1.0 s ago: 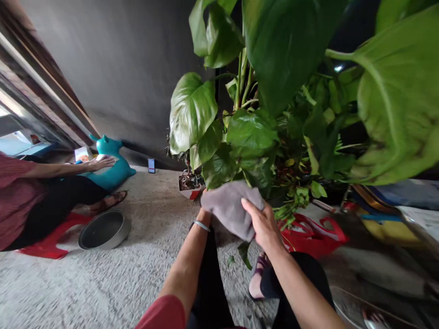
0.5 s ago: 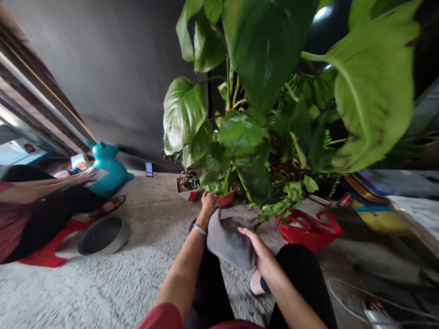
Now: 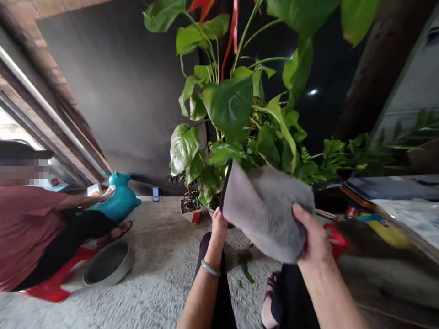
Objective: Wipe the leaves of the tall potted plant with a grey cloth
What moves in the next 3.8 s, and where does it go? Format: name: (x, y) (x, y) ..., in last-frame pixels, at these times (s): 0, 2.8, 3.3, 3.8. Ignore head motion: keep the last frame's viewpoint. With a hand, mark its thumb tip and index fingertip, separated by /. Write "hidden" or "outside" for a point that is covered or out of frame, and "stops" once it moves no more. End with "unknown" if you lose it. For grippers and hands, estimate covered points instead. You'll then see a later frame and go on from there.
grey cloth: (268, 210) (243, 185) (242, 194) (249, 177)
left hand: (226, 204)/(227, 206) (230, 176)/(227, 185) (227, 179)/(217, 178) (227, 180)/(220, 186)
right hand: (286, 203)/(277, 200) (251, 188)/(254, 187) (249, 196)/(248, 195) (251, 185)/(251, 179)

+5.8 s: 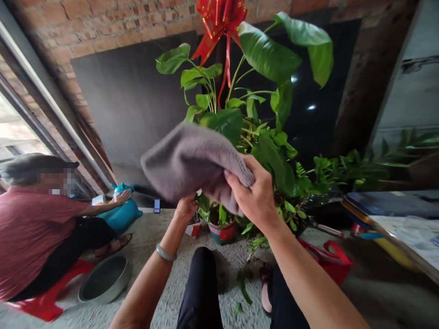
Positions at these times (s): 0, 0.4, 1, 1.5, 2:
grey cloth: (195, 166) (214, 279) (225, 173) (247, 202) (298, 278)
left hand: (197, 192)/(196, 189) (190, 199)/(185, 197) (204, 193)/(205, 195) (212, 204)/(210, 200) (252, 227)/(247, 227)
right hand: (228, 170)/(221, 159) (225, 258)/(220, 245) (237, 186)/(237, 181) (258, 198)/(257, 192) (308, 267)/(305, 262)

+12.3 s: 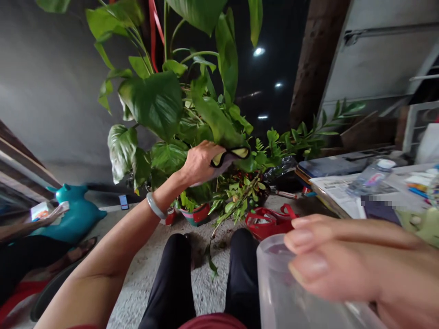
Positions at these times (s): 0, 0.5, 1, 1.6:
grey cloth: (221, 164) (225, 174) (223, 189) (224, 212)
clear plastic cup: hidden (330, 205) (351, 189) (347, 191)
left hand: (224, 163)/(225, 157) (227, 172)/(228, 169) (226, 182)/(230, 176) (229, 198)/(232, 195)

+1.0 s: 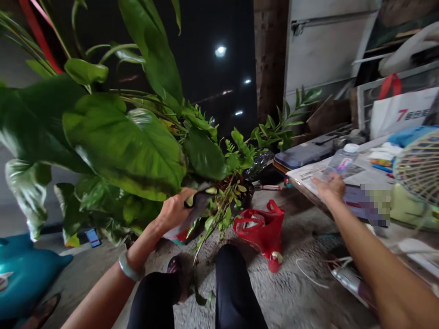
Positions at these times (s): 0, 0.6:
grey cloth: (191, 212) (196, 242)
left hand: (193, 202)/(197, 194) (199, 221)/(203, 216)
right hand: (311, 178)/(325, 173) (310, 186)/(323, 182)

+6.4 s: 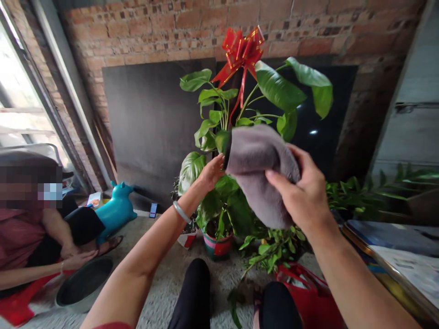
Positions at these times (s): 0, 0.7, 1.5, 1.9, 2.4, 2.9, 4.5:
grey cloth: (262, 174) (244, 124) (394, 254) (299, 215) (295, 227) (285, 240) (253, 191)
left hand: (221, 155)/(227, 155) (206, 163)/(220, 168) (286, 180)/(278, 173) (250, 181)/(245, 184) (244, 183)/(238, 188) (243, 190)/(238, 194) (171, 185)/(177, 185)
right hand: (268, 164)/(278, 141) (246, 152)/(252, 130) (384, 232)/(400, 211) (308, 202)/(311, 187) (296, 208)/(295, 194) (293, 223)/(291, 207) (252, 192)/(263, 179)

